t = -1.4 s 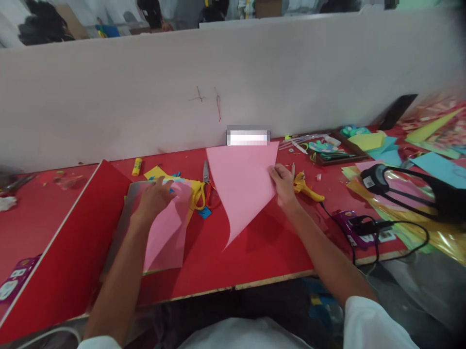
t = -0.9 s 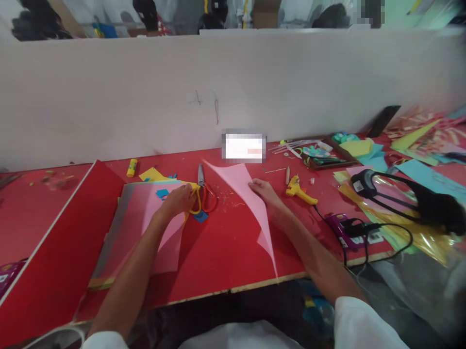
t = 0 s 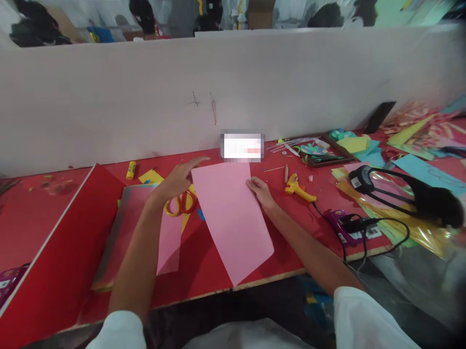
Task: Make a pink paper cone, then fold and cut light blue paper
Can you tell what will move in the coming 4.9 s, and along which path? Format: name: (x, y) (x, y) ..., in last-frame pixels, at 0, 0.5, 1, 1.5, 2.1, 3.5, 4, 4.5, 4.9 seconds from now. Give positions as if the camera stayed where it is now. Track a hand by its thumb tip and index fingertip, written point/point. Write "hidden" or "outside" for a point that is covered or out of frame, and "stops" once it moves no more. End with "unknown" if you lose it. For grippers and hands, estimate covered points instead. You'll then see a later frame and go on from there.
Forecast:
pink paper sheet: (233, 218) (235, 223) (231, 227) (236, 227) (232, 230) (245, 231) (254, 229) (249, 230) (243, 221)
left hand: (194, 177)/(205, 165) (209, 183)/(205, 185) (216, 174)/(208, 180) (221, 168)/(217, 174) (225, 175)/(220, 175) (231, 180)/(234, 163) (233, 172)/(236, 159) (233, 173)/(234, 163) (229, 171)/(227, 162)
right hand: (246, 181)/(250, 187) (243, 182)/(246, 186) (236, 187)/(239, 189) (242, 191)/(231, 180) (236, 194)/(227, 187) (241, 182)/(249, 189) (234, 188)/(238, 192) (231, 186)/(228, 192) (236, 189)/(225, 188)

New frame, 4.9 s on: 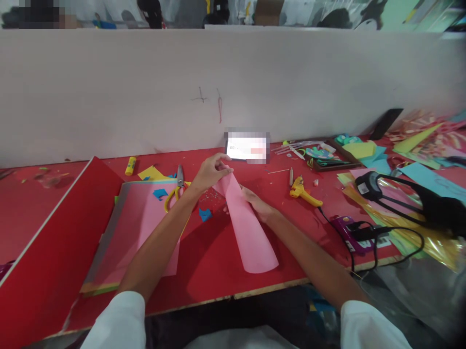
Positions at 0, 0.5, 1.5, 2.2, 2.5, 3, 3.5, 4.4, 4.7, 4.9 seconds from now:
pink paper sheet: (246, 223) (252, 220) (248, 223) (249, 223) (249, 221) (248, 217) (221, 181) (215, 176) (221, 180) (223, 201)
left hand: (233, 170)/(230, 161) (223, 170)/(226, 171) (229, 175)/(225, 169) (233, 174)/(234, 166) (233, 173)/(233, 166) (230, 169)/(227, 162) (186, 149)/(182, 146) (181, 149)/(174, 148) (188, 151)/(184, 149) (198, 156)/(194, 151)
right hand: (240, 189)/(227, 187) (236, 202)/(230, 192) (235, 185)/(231, 185) (239, 184)/(247, 190) (239, 183)/(248, 190) (239, 181)/(243, 189) (253, 187)/(238, 171) (248, 187)/(249, 195) (270, 169)/(264, 188) (257, 174)/(252, 190)

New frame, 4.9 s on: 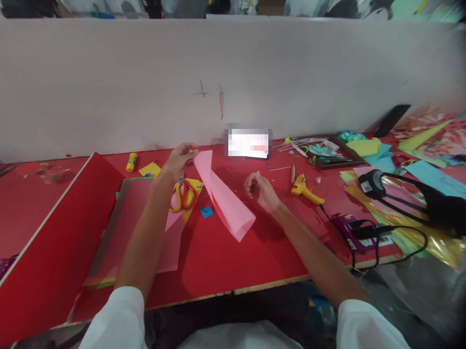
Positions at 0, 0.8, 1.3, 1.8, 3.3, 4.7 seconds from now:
pink paper sheet: (224, 198) (247, 222) (247, 220) (247, 218) (210, 172) (220, 182)
left hand: (199, 152)/(195, 147) (235, 169)/(234, 161) (235, 169)/(232, 163) (215, 146)/(214, 150) (174, 140)/(178, 151) (193, 142)/(195, 154)
right hand: (259, 171)/(253, 187) (239, 183)/(237, 185) (241, 178)/(234, 183) (231, 200)/(226, 192) (257, 172)/(257, 184) (241, 209)/(227, 201)

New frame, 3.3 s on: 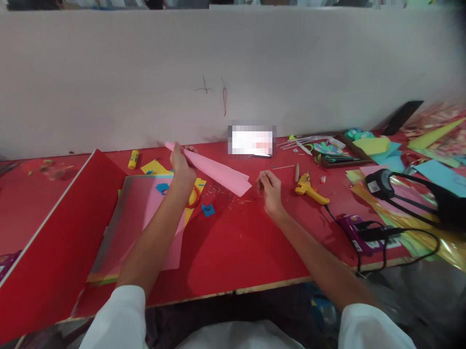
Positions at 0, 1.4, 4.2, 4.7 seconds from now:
pink paper sheet: (213, 170) (223, 180) (217, 172) (219, 174)
left hand: (176, 137)/(180, 148) (196, 139)/(197, 151) (194, 132)/(194, 141) (198, 132)/(197, 143)
right hand: (260, 171)/(260, 182) (244, 208)/(230, 200) (228, 201)/(225, 195) unknown

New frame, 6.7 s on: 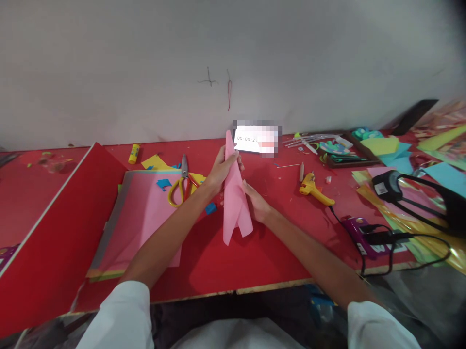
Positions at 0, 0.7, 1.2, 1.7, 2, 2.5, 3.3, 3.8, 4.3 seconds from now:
pink paper sheet: (234, 192) (227, 181) (230, 179) (229, 182) (228, 185) (218, 175) (222, 171) (225, 174) (210, 174)
left hand: (241, 151)/(237, 146) (230, 141)/(225, 137) (211, 132)/(218, 138) (218, 138)/(214, 144) (220, 134)/(223, 138) (187, 135)/(189, 145) (187, 134)/(190, 144) (194, 133)/(198, 144) (184, 124)/(184, 137)
right hand: (242, 181)/(231, 185) (218, 169)/(218, 169) (223, 165)/(224, 169) (222, 166)/(222, 174) (219, 169)/(220, 180) (248, 178)/(253, 191) (239, 194)/(239, 175) (236, 197)/(233, 181) (254, 178)/(251, 180)

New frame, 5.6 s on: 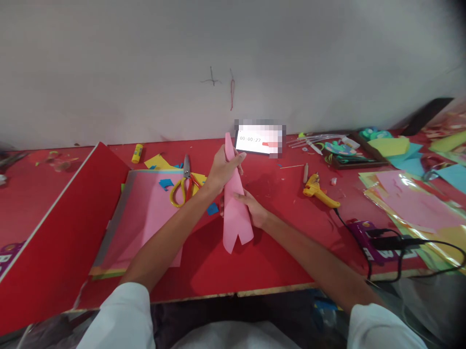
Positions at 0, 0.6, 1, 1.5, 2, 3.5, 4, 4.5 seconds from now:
pink paper sheet: (235, 198) (240, 195) (241, 195) (234, 189) (211, 167) (229, 175) (213, 166) (226, 174)
left hand: (250, 152)/(237, 156) (230, 137)/(232, 151) (239, 146)/(232, 154) (226, 141)/(230, 143) (175, 135)/(181, 138) (196, 133)/(204, 140) (177, 130)/(183, 136) (202, 130)/(206, 136)
right hand: (232, 194)/(228, 194) (234, 188)/(232, 191) (236, 187)/(233, 193) (246, 177)/(232, 186) (252, 191)/(248, 198) (234, 196)/(232, 192) (245, 188)/(251, 188) (244, 194)/(240, 174)

